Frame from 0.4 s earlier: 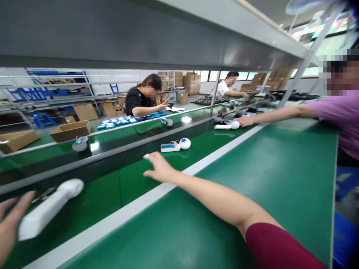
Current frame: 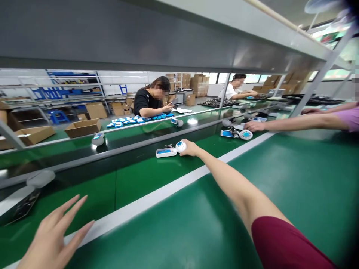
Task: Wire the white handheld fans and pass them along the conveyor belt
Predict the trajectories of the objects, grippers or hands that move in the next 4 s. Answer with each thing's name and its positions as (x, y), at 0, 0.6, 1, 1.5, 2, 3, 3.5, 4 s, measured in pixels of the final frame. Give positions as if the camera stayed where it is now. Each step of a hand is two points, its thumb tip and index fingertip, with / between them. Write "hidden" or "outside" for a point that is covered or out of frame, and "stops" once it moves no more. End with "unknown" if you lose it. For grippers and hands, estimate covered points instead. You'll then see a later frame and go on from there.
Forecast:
white handheld fan with blue battery: (172, 150) outside (95, 267) (103, 260) (108, 263) (117, 266) outside outside
white handheld fan with blue battery: (236, 134) (236, 134) (236, 134) (236, 134) (236, 134) (236, 134) (236, 134) (176, 162)
left hand: (88, 222)/(86, 195) (104, 234)/(114, 217) (107, 249)/(118, 236) (105, 252)/(108, 248) (96, 253)/(107, 223) (105, 265)/(116, 227) unknown
right hand: (182, 155)/(181, 142) (127, 220)/(122, 201) (131, 244)/(122, 232) (125, 252)/(115, 246) (115, 243)/(112, 255) (116, 249)/(120, 261) (150, 188)/(148, 168) (188, 172)/(184, 160)

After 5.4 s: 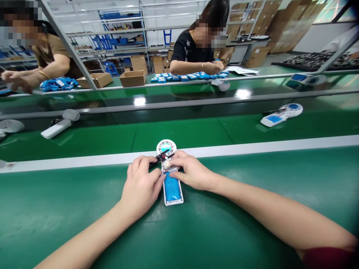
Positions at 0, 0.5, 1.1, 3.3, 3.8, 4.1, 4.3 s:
white handheld fan with blue battery: (170, 173) (171, 181) (172, 176) (105, 128) stops
white handheld fan with blue battery: (282, 115) (282, 115) (282, 115) (222, 116) (173, 180) (167, 173) (167, 172)
left hand: (162, 175)/(159, 176) (159, 173)/(166, 165) (157, 174)/(167, 158) unknown
right hand: (172, 174)/(164, 171) (166, 178)/(162, 179) (164, 169)/(164, 175) (206, 128)/(197, 122) (179, 193)/(167, 191) (161, 173)/(166, 168) (162, 171)/(164, 172)

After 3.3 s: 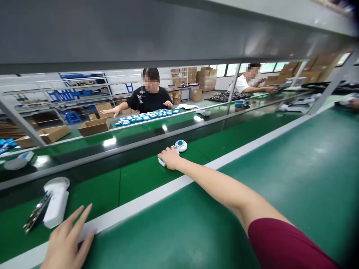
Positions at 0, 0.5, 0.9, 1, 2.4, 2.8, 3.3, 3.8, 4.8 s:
white handheld fan with blue battery: (173, 152) (104, 262) (101, 254) (103, 252) (100, 255) (100, 259) (103, 253) (107, 249) (115, 243)
right hand: (169, 163)/(161, 159) (143, 264)/(129, 268) (123, 240)/(131, 229) (125, 236)/(128, 237) (123, 238)/(123, 244) (123, 242)/(123, 251) (124, 231)/(121, 243) (125, 230)/(122, 241) (129, 228)/(130, 241)

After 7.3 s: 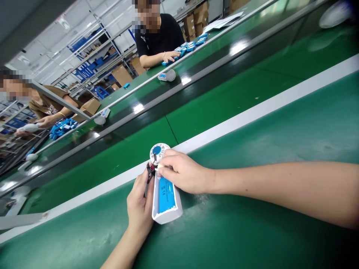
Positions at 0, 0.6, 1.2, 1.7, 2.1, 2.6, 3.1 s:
left hand: (155, 184)/(150, 167) (157, 188)/(152, 169) (156, 188)/(152, 169) (155, 188)/(153, 171) (155, 186)/(154, 169) (155, 186)/(153, 171) (158, 190)/(157, 175)

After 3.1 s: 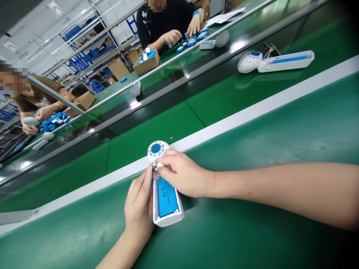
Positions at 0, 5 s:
white handheld fan with blue battery: (164, 184) outside
white handheld fan with blue battery: (274, 62) (220, 155)
right hand: (160, 168)/(164, 177) (242, 174)/(235, 150)

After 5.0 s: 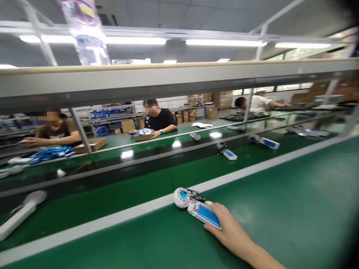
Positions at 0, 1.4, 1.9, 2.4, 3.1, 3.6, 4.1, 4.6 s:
white handheld fan with blue battery: (196, 208) (250, 188) stops
white handheld fan with blue battery: (226, 152) (210, 154) (159, 216) (158, 225) (153, 224) (156, 221) (158, 223) (159, 224)
right hand: (207, 222)/(205, 205) (204, 156)/(208, 154) (169, 236)/(167, 218) (157, 225)/(158, 229) (151, 228)/(149, 228) (154, 221)/(159, 228) (153, 221)/(160, 227) (154, 221)/(162, 227)

